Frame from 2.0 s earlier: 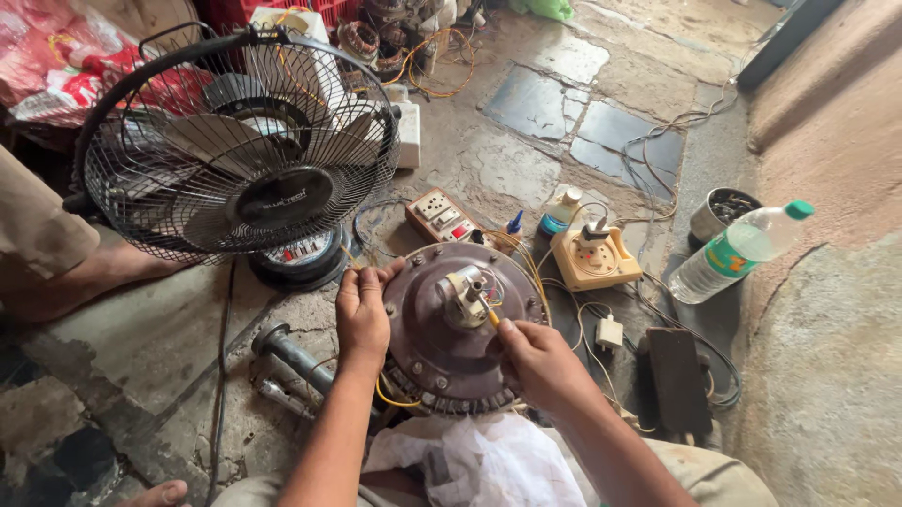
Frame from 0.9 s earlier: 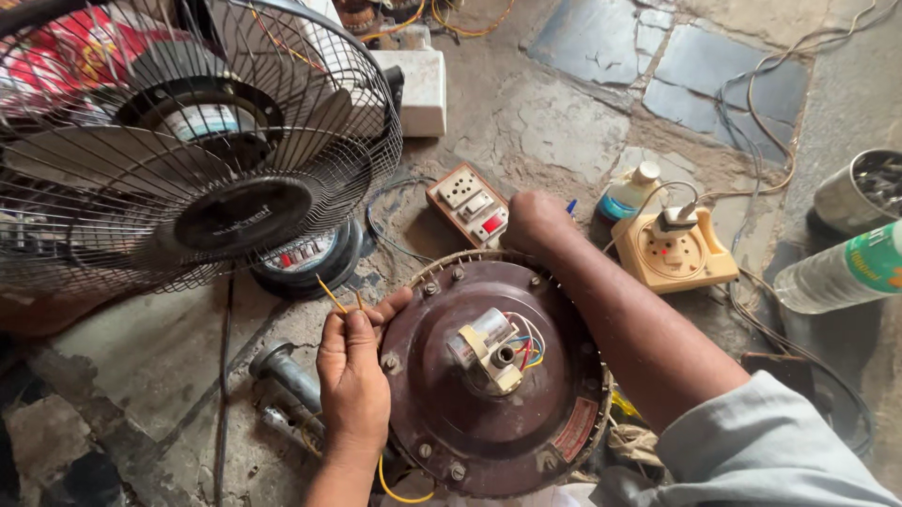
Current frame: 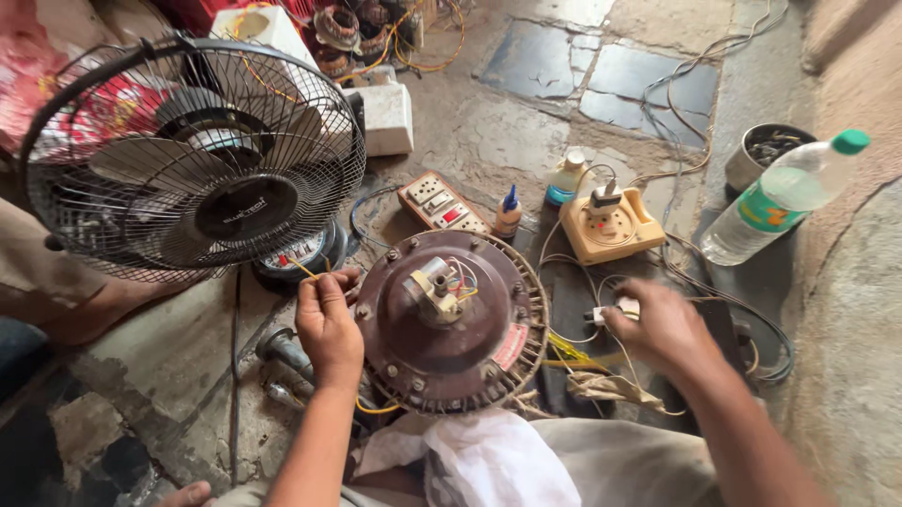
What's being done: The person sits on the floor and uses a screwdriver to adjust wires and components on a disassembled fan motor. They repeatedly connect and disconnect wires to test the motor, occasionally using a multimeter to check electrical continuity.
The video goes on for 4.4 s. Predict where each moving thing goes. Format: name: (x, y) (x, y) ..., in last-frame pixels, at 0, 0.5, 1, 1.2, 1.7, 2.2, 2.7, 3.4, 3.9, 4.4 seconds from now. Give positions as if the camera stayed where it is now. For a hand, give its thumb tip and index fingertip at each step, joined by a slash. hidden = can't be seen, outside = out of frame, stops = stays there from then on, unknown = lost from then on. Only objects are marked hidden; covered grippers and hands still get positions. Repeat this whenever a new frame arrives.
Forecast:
yellow screwdriver: (567, 351) (567, 351) (567, 351) (557, 343) (624, 276) (492, 349) (474, 340) (490, 355) (471, 341) (481, 350)
yellow test wire with plug: (375, 410) (359, 432) (365, 433) (375, 433) (372, 426) (304, 373) stops
left hand: (325, 277)/(344, 285) (311, 306)/(320, 310) (324, 302)/(331, 310) (330, 302)/(336, 305) (336, 343)/(283, 319) (452, 314)/(424, 241) (449, 308)/(429, 247) stops
right hand: (600, 315)/(614, 297) (545, 362)/(554, 349) (592, 332)/(585, 318) (569, 351)/(561, 333) (598, 270)/(616, 266) (495, 347)/(489, 324) (478, 337)/(470, 321) (481, 331)/(477, 312) (485, 324)/(471, 319) (479, 330)/(482, 313)

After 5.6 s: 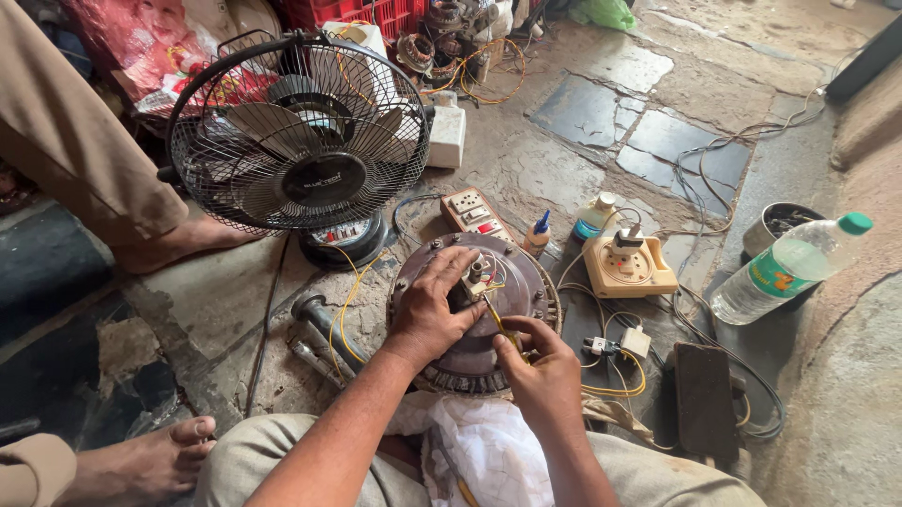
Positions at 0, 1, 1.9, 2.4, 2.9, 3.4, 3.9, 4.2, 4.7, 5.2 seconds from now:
right hand: (500, 341)/(503, 324) (505, 337)/(496, 330) (506, 340)/(497, 330) (494, 335)/(489, 327) (500, 330)/(486, 331) (497, 331)/(503, 321) stops

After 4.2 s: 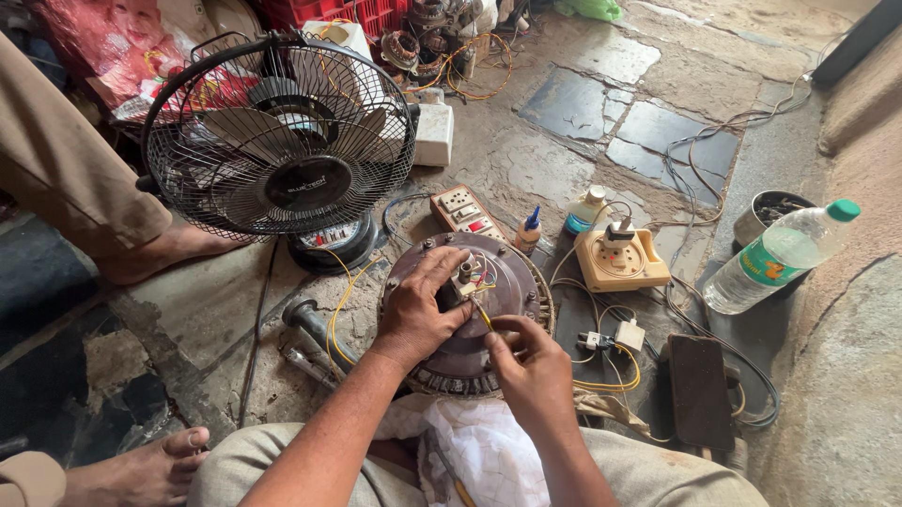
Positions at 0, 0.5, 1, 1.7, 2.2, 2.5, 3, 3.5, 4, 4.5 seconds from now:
yellow screwdriver: (488, 323) (489, 322) (493, 328) (489, 320) (490, 321) (488, 317) (490, 320) (524, 310) (515, 274) (506, 288)
right hand: (493, 336)/(493, 328) (492, 336)/(489, 328) (498, 329)/(493, 324) (494, 331)/(488, 323) (497, 328)/(487, 324) (493, 329)/(490, 321) (496, 332)/(497, 322) (507, 310)/(514, 303) (492, 277)/(489, 288) (484, 303)/(484, 297)

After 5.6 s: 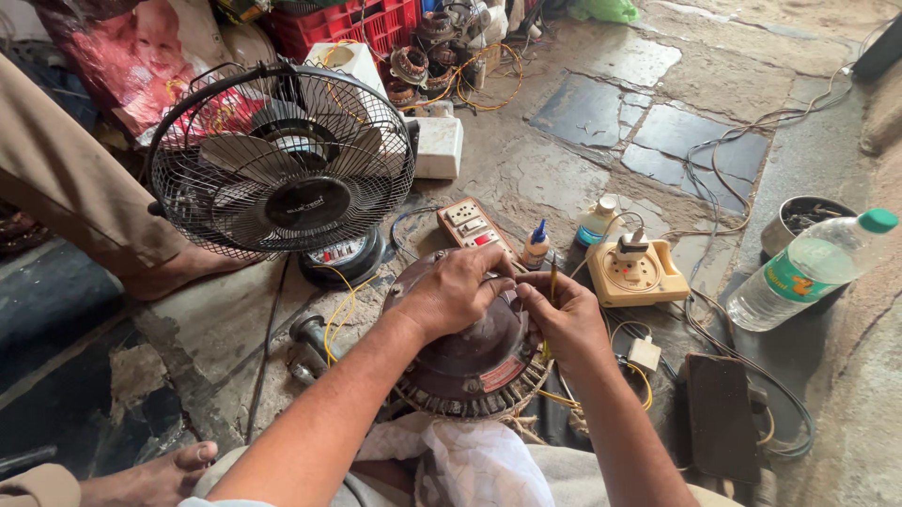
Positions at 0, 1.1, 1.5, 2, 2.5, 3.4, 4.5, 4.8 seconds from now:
yellow screwdriver: (551, 293) (546, 282) (534, 328) (547, 289) (529, 322) (543, 287) (565, 387) (530, 436)
left hand: (511, 284)/(506, 275) (519, 270)/(511, 265) (516, 260)/(506, 253) (501, 242)/(495, 240) (476, 266)/(475, 237) (497, 274)/(507, 267) (343, 279)/(334, 260) (311, 307)/(324, 324)
right hand: (523, 289)/(516, 288) (526, 280)/(523, 286) (525, 277)/(531, 272) (517, 283)/(516, 288) (503, 319)/(502, 331) (518, 285)/(515, 295) (570, 391)/(572, 380) (532, 441)/(529, 420)

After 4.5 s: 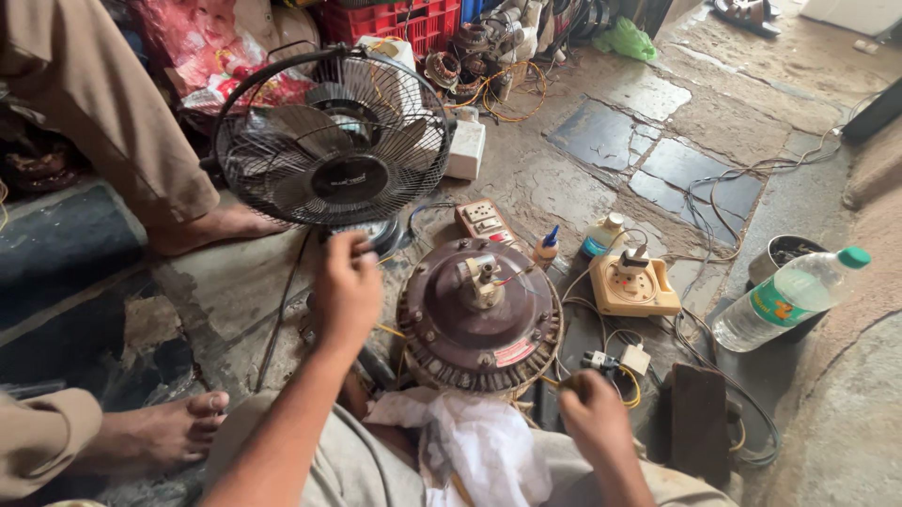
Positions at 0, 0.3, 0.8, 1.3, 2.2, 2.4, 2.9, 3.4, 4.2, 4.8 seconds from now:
yellow screwdriver: (560, 384) (522, 427) (531, 418) (541, 408) stops
yellow test wire with plug: (385, 330) (385, 330) (386, 377) (388, 346) (576, 376) (582, 356) (343, 296) (347, 295) (483, 343) (574, 313)
left hand: (370, 257)/(364, 238) (329, 282)/(336, 301) (386, 318)/(391, 307) (403, 358)/(407, 339) (327, 319)/(330, 301) (297, 334)/(290, 330) (302, 385)/(301, 390) (328, 367)/(322, 370) (481, 360)/(481, 359) (472, 345)/(467, 338)
right hand: (563, 389)/(565, 380) (522, 432)/(520, 413) (492, 402)/(492, 383) (426, 360)/(417, 373) (621, 382)/(621, 370) (620, 328)/(622, 323) (524, 250)/(529, 252) (516, 259)/(520, 262) (493, 395)/(483, 383) (575, 360)/(568, 362)

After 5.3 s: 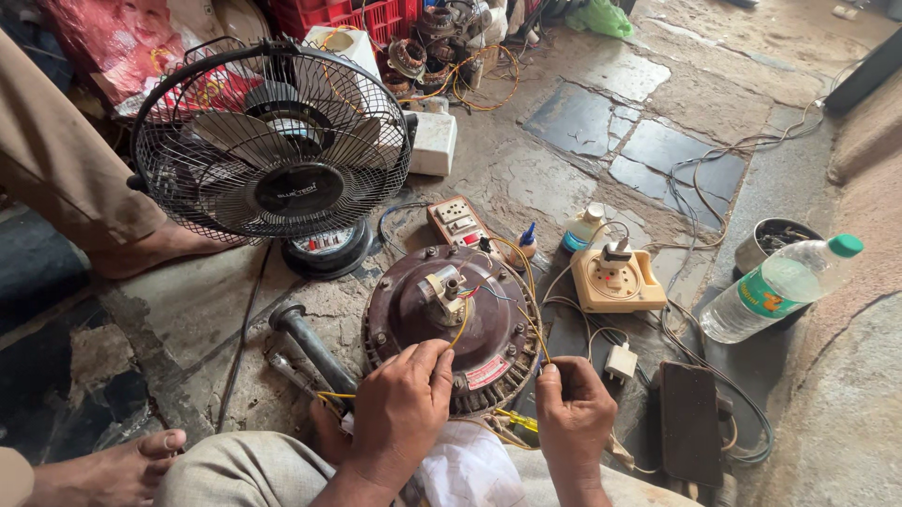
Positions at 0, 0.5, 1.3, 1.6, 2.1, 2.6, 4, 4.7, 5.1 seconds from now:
left hand: (448, 355)/(444, 348) (443, 358)/(438, 351) (442, 362)/(438, 357) (442, 361)/(437, 356) (440, 364)/(436, 356) (435, 365)/(431, 350) (437, 364)/(433, 354) (453, 357)/(448, 344) (486, 326)/(480, 321)

